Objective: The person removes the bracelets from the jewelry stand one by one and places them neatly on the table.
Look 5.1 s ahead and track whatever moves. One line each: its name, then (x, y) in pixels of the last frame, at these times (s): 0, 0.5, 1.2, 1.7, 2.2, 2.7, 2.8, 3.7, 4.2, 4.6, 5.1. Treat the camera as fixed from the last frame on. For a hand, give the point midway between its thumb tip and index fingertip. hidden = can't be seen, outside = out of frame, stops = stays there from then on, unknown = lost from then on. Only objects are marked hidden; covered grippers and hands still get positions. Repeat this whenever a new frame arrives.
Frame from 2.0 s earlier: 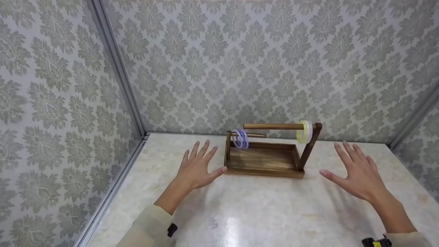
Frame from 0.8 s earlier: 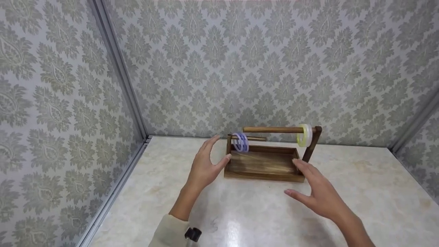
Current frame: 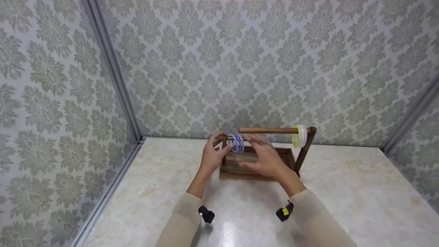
light purple bangle: (239, 143) (239, 143) (241, 143) (240, 143) (240, 143) (240, 143) (240, 143) (248, 145) (260, 145) (264, 151) (256, 167)
right hand: (238, 148) (236, 143) (237, 142) (236, 141) (235, 142) (235, 142) (235, 142) (240, 144) (253, 145) (257, 150) (251, 166)

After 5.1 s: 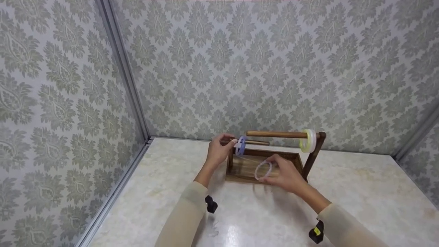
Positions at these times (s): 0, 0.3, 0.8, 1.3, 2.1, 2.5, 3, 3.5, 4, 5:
light purple bangle: (263, 171) (253, 184) (244, 190) (242, 191) stops
right hand: (258, 169) (250, 178) (240, 186) (237, 187) (238, 189) stops

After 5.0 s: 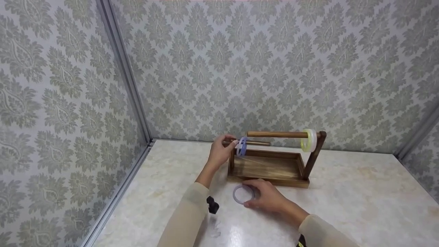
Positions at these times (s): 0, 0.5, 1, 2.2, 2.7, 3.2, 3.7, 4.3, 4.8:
right hand: (239, 192) (239, 192) (239, 191) (239, 192) (239, 192) (239, 192) (240, 192) (241, 167) (241, 148)

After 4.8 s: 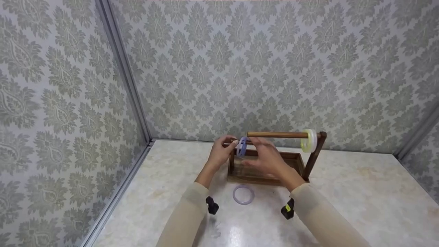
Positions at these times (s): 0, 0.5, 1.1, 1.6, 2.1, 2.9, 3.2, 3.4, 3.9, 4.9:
blue bangle: (243, 146) (243, 146) (244, 147) (243, 147) (244, 147) (243, 147) (244, 147) (243, 147) (244, 147) (252, 148)

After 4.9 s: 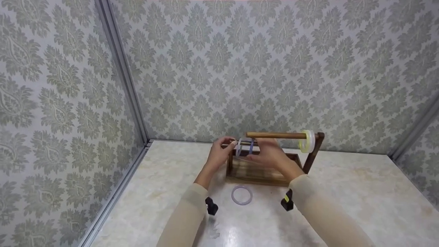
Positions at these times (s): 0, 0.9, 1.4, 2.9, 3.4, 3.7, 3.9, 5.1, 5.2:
blue bangle: (250, 149) (267, 151) (269, 156) (266, 193) stops
right hand: (243, 149) (259, 149) (264, 155) (260, 191) stops

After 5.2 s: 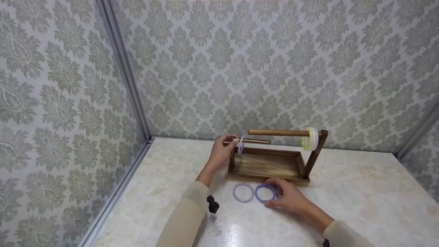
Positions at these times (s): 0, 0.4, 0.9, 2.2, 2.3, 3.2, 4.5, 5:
right hand: (261, 191) (260, 192) (260, 191) (261, 183) (261, 180) (254, 153) (234, 141) (233, 141)

